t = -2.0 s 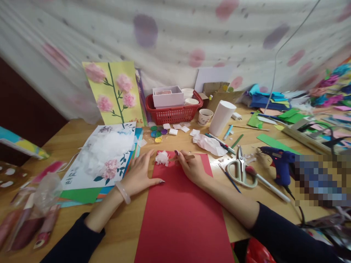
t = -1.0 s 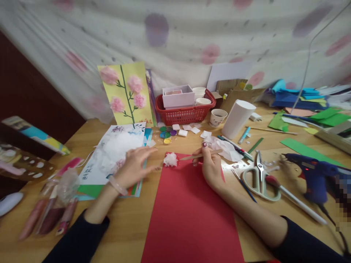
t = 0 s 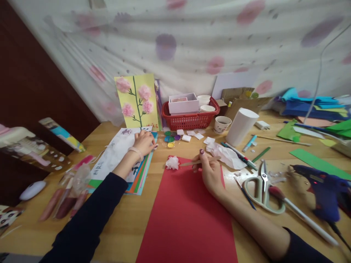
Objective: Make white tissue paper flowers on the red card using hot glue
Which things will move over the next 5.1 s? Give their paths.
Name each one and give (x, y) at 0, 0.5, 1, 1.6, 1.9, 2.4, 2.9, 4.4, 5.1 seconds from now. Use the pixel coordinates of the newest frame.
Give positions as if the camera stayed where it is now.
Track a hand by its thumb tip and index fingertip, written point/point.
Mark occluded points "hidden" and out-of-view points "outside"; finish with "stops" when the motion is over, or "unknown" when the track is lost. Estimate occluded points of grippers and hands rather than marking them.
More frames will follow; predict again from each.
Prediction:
thin wooden stick: (193, 163) (192, 166) (192, 172) (182, 171) (181, 173) (187, 172) (195, 167) (196, 163) (195, 164)
small white tissue piece: hidden hidden hidden hidden hidden hidden hidden (129, 169) (163, 184)
left hand: (156, 145)/(154, 147) (171, 170)/(170, 167) (173, 165)/(173, 162) (171, 181)/(173, 156) (171, 181)/(172, 156) (172, 181)/(172, 156) (170, 181)/(171, 156) (125, 171)/(126, 169) (161, 179)/(159, 178)
right hand: (201, 151)/(194, 165) (185, 159)/(182, 168) (184, 164)/(184, 175) (179, 169)/(182, 179) (177, 171)/(179, 179) (182, 167)/(184, 177) (196, 157)/(190, 169) (201, 151)/(198, 163) (199, 151)/(193, 164)

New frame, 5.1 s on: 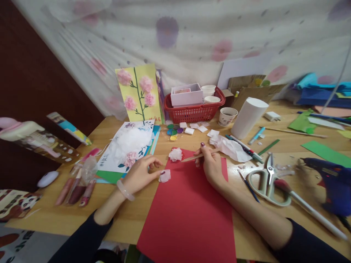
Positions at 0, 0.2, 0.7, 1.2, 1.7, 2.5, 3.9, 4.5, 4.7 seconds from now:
red card sheet: (190, 207) (190, 207) (190, 207) (190, 207) (190, 207) (190, 207) (191, 209) (170, 195) (171, 194)
thin wooden stick: (197, 156) (197, 156) (197, 157) (199, 156) (196, 160) (181, 166) (205, 151) (212, 152) (211, 148)
white tissue paper flower: (175, 154) (175, 154) (175, 154) (175, 154) (175, 154) (175, 154) (175, 155) (180, 148) (180, 148)
small white tissue piece: (165, 175) (165, 175) (163, 174) (164, 175) (178, 160) hidden hidden hidden hidden
small white tissue piece: hidden hidden hidden (168, 190) (168, 190) (168, 190) (169, 190) (161, 169) (159, 164)
left hand: (163, 170)/(162, 169) (168, 180)/(169, 177) (160, 170)/(164, 173) (160, 172)/(162, 175) (174, 158)/(178, 160) (175, 172)/(173, 147) (167, 179)/(160, 173) (149, 179)/(147, 170) (163, 174)/(160, 160)
right hand: (201, 143)/(196, 156) (200, 143)/(195, 156) (200, 144)/(195, 156) (200, 143)/(196, 157) (191, 153)/(191, 165) (185, 178)/(177, 171) (210, 148)/(200, 153) (210, 145)/(206, 151) (209, 145)/(204, 148)

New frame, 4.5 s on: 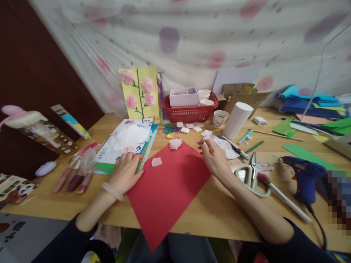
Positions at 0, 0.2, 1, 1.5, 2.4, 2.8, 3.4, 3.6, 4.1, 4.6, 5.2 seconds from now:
red card sheet: (165, 186) (165, 186) (171, 205) (168, 206) stops
thin wooden stick: (204, 148) (204, 144) (212, 143) (222, 143) (237, 146) (274, 164) (282, 169) (278, 173) (224, 146) (240, 184) (228, 177)
white tissue paper flower: (175, 144) (175, 144) (199, 169) stops
small white tissue piece: (157, 161) (155, 157) (169, 170) (170, 169) (208, 195) (203, 198) (190, 208) (191, 208) (204, 214) (211, 180) (210, 171)
left hand: (145, 170)/(144, 163) (158, 167)/(157, 154) (166, 192)/(178, 162) (167, 164)/(165, 164) (207, 186)/(202, 188) (203, 189)/(197, 190) (192, 198)/(185, 198) (192, 197)/(186, 197) (204, 205)/(199, 205) (206, 175)/(207, 178) (207, 168)/(204, 167)
right hand: (202, 141)/(199, 147) (202, 140)/(198, 144) (212, 134)/(204, 137) (223, 132)/(211, 141) (242, 134)/(226, 146) (279, 160)/(263, 158) (282, 198)/(266, 189) (284, 200)/(267, 193) (215, 140)/(215, 144) (258, 173)/(243, 194) (234, 169)/(227, 183)

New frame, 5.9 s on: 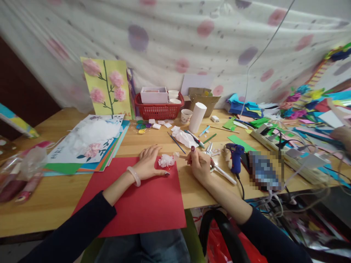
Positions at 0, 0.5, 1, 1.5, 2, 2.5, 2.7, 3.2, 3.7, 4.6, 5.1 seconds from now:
red card sheet: (134, 195) (134, 195) (134, 195) (134, 195) (137, 187) (138, 173) stops
thin wooden stick: (186, 157) (192, 158) (189, 169) (178, 167) (176, 158) (166, 140) (168, 136) (175, 137) (182, 138) (180, 138) (173, 143)
white tissue paper flower: (166, 161) (166, 161) (166, 161) (166, 161) (164, 155) (161, 146) stops
left hand: (168, 173)/(163, 148) (178, 156)/(176, 157) (167, 165)/(168, 166) (168, 166)/(168, 156) (161, 181)/(156, 152) (161, 168)/(156, 142) (159, 168)/(156, 142) unknown
right hand: (193, 148)/(188, 162) (208, 148)/(197, 165) (199, 157)/(193, 177) (187, 161)/(183, 174) (176, 156)/(175, 166) (165, 135)/(166, 146) (166, 128)/(167, 141) (169, 127)/(170, 140) (178, 127)/(175, 141) (173, 130)/(173, 143) (166, 136)/(168, 146)

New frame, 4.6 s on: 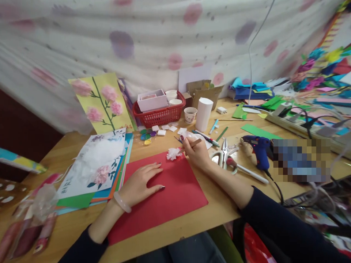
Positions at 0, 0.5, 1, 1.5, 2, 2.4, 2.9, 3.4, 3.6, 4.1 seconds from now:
thin wooden stick: (192, 144) (185, 150) (196, 143) (203, 141) (201, 142) (199, 142) (194, 145) (188, 149) stops
small white tissue piece: hidden hidden hidden hidden hidden hidden (151, 186) (177, 169) (177, 164) (175, 154)
left hand: (163, 186)/(163, 170) (162, 187)/(164, 174) (160, 184)/(164, 173) (98, 169)/(101, 178) (85, 183)/(87, 184) (82, 185)/(78, 183) (149, 185)/(151, 185) (173, 167)/(176, 167) (174, 163)/(176, 162) (174, 159)/(174, 154)
right hand: (182, 137)/(185, 150) (176, 144)/(180, 154) (190, 133)/(187, 148) (197, 128)/(193, 143) (194, 133)/(191, 148) (192, 132)/(189, 147) (185, 139)/(186, 153) (179, 141)/(180, 154) stops

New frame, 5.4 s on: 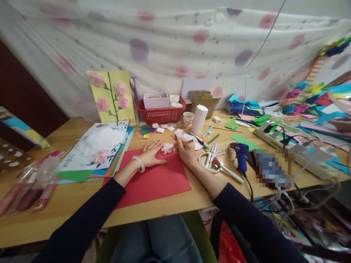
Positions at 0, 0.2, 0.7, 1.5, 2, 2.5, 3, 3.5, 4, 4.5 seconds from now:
thin wooden stick: (184, 145) (185, 144) (183, 145) (181, 145) (186, 141) (189, 142) (190, 141) (200, 141) (187, 142) (185, 143)
small white tissue piece: hidden hidden hidden hidden hidden hidden (123, 138) (176, 152) (175, 150) (172, 148)
left hand: (169, 163)/(163, 143) (169, 163)/(163, 144) (169, 163)/(163, 144) (168, 163)/(165, 144) (118, 136)/(121, 134) (107, 135)/(106, 137) (124, 138)/(121, 139) (174, 151)/(174, 155) (174, 148)/(173, 152) (169, 149)/(167, 141)
right hand: (177, 137)/(175, 147) (179, 136)/(177, 146) (175, 138)/(175, 148) (174, 138)/(173, 148) (184, 131)/(180, 143) (185, 132)/(181, 143) (189, 130)/(183, 144) (199, 130)/(191, 145) (183, 133)/(181, 145) (181, 134)/(179, 146)

